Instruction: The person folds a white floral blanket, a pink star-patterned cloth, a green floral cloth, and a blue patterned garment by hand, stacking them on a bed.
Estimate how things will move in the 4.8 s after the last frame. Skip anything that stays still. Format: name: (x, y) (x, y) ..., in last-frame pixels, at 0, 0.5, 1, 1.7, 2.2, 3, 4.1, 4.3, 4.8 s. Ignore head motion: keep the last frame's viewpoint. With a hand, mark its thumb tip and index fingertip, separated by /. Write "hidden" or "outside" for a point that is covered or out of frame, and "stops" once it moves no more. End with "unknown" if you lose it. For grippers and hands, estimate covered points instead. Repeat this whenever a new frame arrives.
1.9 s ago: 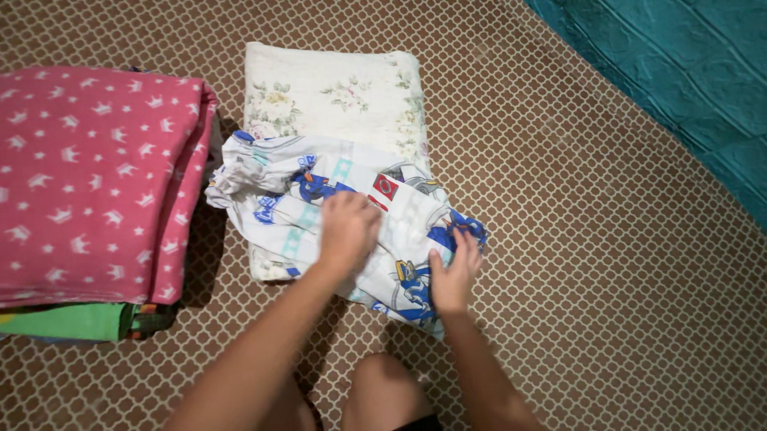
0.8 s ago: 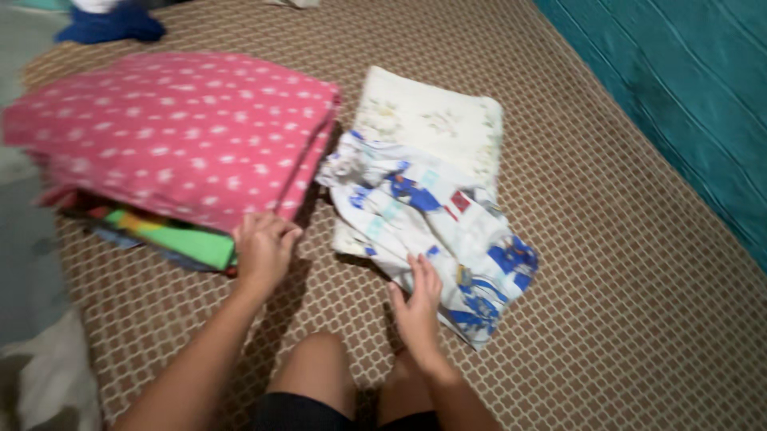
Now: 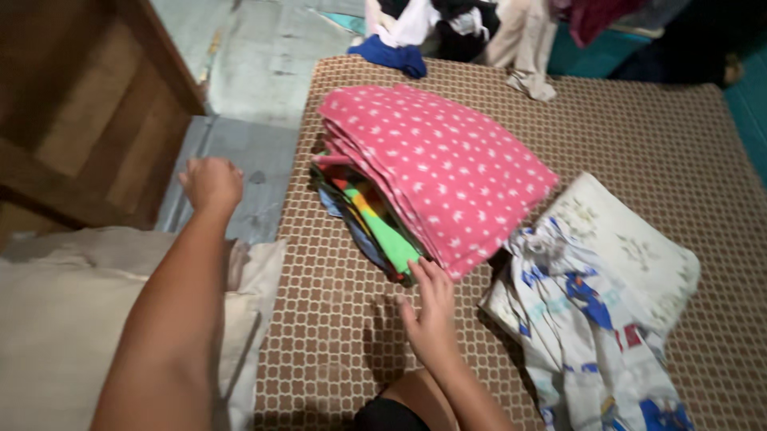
white cloth with blue cartoon print: (590, 329) (590, 329) (590, 329) (590, 329) (590, 329) (605, 351) (595, 419) (600, 425) (624, 420)
left hand: (240, 171)/(235, 173) (216, 167)/(216, 164) (273, 180)/(262, 165) (477, 273)/(474, 245) (519, 266)/(506, 235) outside outside outside outside
right hand: (402, 298)/(412, 262) (356, 281)/(364, 242) (363, 286)/(371, 246) (504, 307)/(530, 286) (535, 318)/(560, 305) outside outside outside outside

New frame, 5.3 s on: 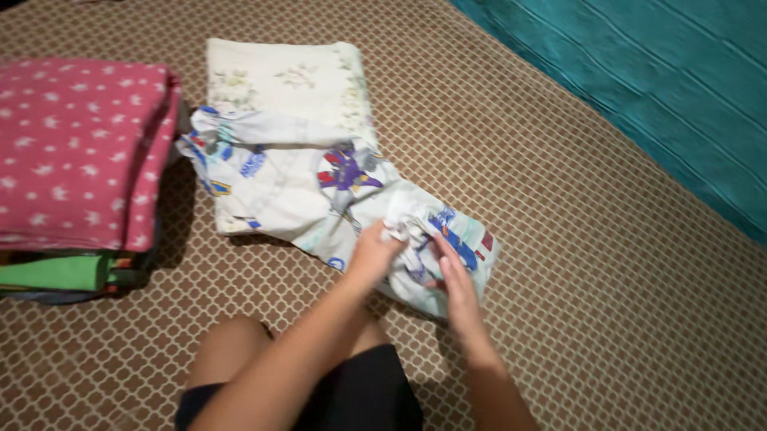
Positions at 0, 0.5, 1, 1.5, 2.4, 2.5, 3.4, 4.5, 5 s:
white cloth with blue cartoon print: (348, 210) (317, 189) (309, 175) (357, 196) (282, 171) (289, 171) (259, 99) (308, 122) (308, 122)
pink crown-and-star blanket: (78, 153) (78, 153) (78, 153) (78, 153) (78, 153) (78, 153) (78, 153) (7, 135) (57, 192)
left hand: (406, 240)/(404, 222) (228, 134)/(230, 124) (279, 160)/(258, 123) (365, 212)/(353, 186) (242, 200)/(233, 199) (248, 203)/(247, 205) (236, 191)/(212, 181) (99, 141)/(106, 148) (87, 316)/(82, 288)
right hand: (447, 259)/(437, 234) (396, 255)/(408, 232) (386, 252)/(397, 244) (456, 239)/(453, 226) (307, 197)/(315, 175) (325, 201)/(343, 173) (306, 94)/(303, 69) (267, 161)/(285, 137) (218, 144)/(215, 159)

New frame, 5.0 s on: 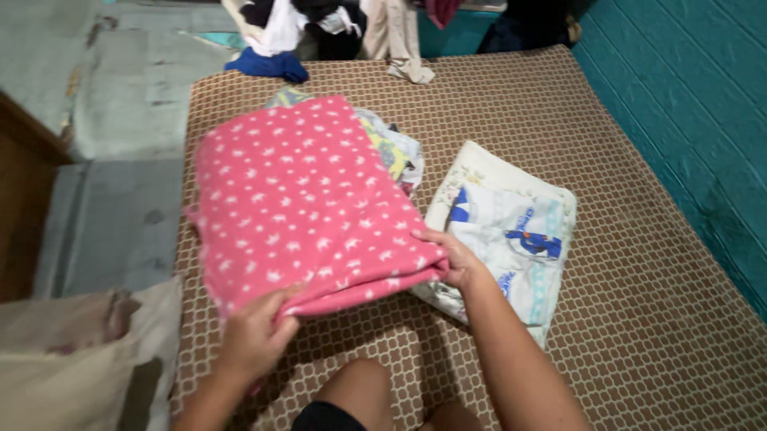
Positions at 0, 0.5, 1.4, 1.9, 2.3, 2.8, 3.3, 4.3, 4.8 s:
pink crown-and-star blanket: (312, 210) (331, 245) (577, 203) (517, 259) (499, 250) (492, 251) stops
yellow-green floral cloth: (378, 146) (378, 146) (378, 146) (378, 146) (378, 146) (378, 146) (300, 152) (293, 175) (285, 191)
left hand: (287, 315)/(293, 290) (254, 289)/(275, 305) (475, 88)/(481, 72) (434, 237)/(424, 217) (415, 244)/(402, 222) (344, 223)/(337, 224) (335, 183)/(323, 201) (335, 229)/(309, 198) (365, 220)/(356, 191)
right hand: (426, 225)/(411, 230) (432, 243)/(419, 224) (738, 261)/(707, 233) (580, 335)/(568, 325) (543, 343)/(548, 329) (458, 289)/(479, 258) (412, 284)/(428, 253) (417, 289)/(430, 261) (426, 297)/(435, 271)

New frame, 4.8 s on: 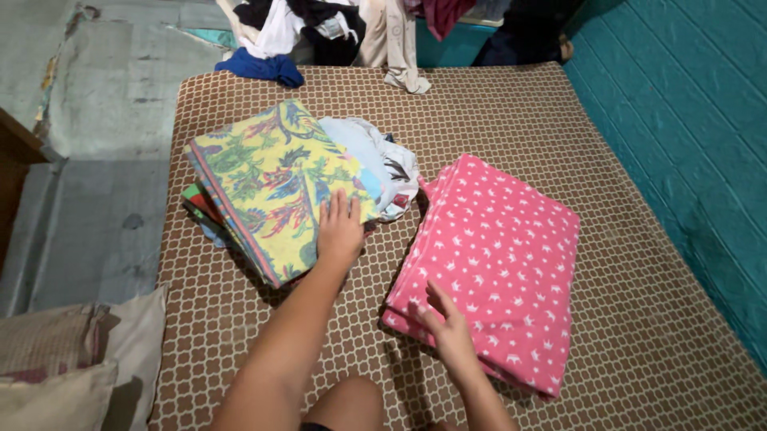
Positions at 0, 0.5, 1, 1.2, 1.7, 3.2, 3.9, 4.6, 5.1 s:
yellow-green floral cloth: (282, 189) (272, 225) (309, 282) (357, 303) (531, 238) (509, 265) (507, 247) (507, 247) (508, 258)
left hand: (360, 223)/(353, 194) (342, 297)/(341, 262) (272, 285)/(291, 288) (307, 281)/(347, 274) (464, 170)/(462, 141) (471, 232)/(475, 232) (464, 193)/(462, 198) (373, 185)/(369, 187) (428, 243)/(427, 245)
right hand: (420, 305)/(429, 279) (356, 268)/(356, 246) (418, 288)/(407, 270) (466, 311)/(449, 288) (627, 280)/(614, 251) (517, 260)/(514, 256) (504, 252)/(504, 246) (483, 248)/(497, 237) (490, 265)/(492, 256)

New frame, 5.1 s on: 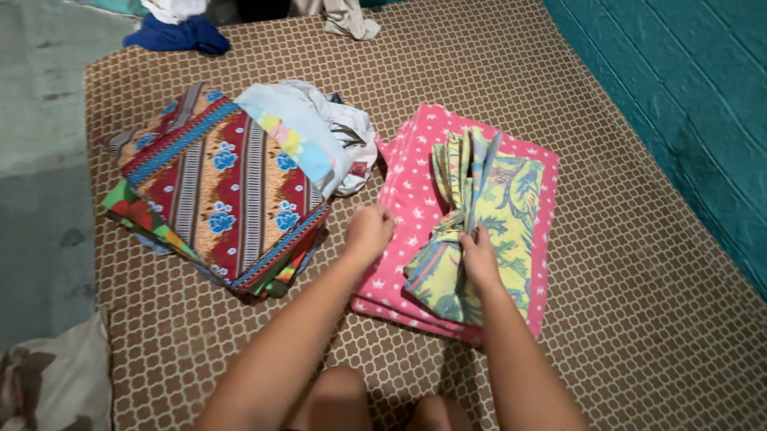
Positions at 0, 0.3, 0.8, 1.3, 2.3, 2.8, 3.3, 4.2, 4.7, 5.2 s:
yellow-green floral cloth: (477, 227) (475, 226) (476, 228) (472, 226) (479, 225) (490, 246) stops
left hand: (391, 220)/(391, 222) (400, 218)/(398, 220) (381, 210)/(383, 212) (398, 214)/(392, 215) (306, 212)/(302, 216) (190, 244)/(185, 246) outside (84, 273)/(72, 279) (312, 262)/(313, 254) (388, 267)/(389, 253)
right hand: (461, 233)/(463, 222) (457, 237)/(459, 239) (457, 234)/(457, 233) (454, 236)/(455, 237) (454, 239)/(463, 224) (414, 287)/(431, 259) (370, 317)/(377, 292) (284, 333)/(271, 291) (345, 335)/(338, 298) (412, 327)/(413, 290)

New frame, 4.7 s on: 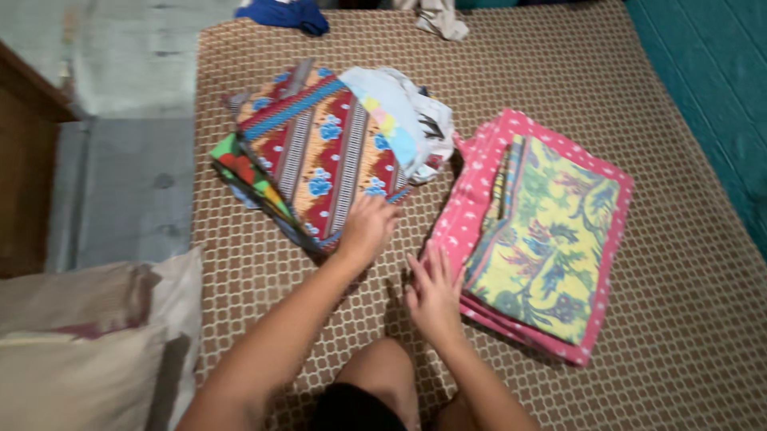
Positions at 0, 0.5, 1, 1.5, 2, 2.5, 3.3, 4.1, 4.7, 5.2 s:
red striped cloth with blue flowers: (321, 153) (321, 153) (321, 153) (321, 153) (321, 153) (321, 153) (321, 153) (323, 151) (331, 224) (427, 252)
left hand: (395, 221)/(396, 214) (452, 242)/(455, 230) (442, 237)/(439, 236) (448, 232)/(447, 232) (407, 219)/(404, 215) (195, 187)/(189, 184) (73, 207)/(72, 213) (329, 215)/(329, 216) (318, 291)/(330, 274) (399, 264)/(426, 261)
right hand: (411, 291)/(412, 256) (467, 299)/(474, 266) (468, 302)/(476, 269) (470, 306)/(479, 271) (450, 300)/(465, 264) (355, 299)/(354, 251) (267, 313)/(248, 261) (390, 311)/(403, 265) (430, 246)/(398, 251) (499, 254)/(486, 222)

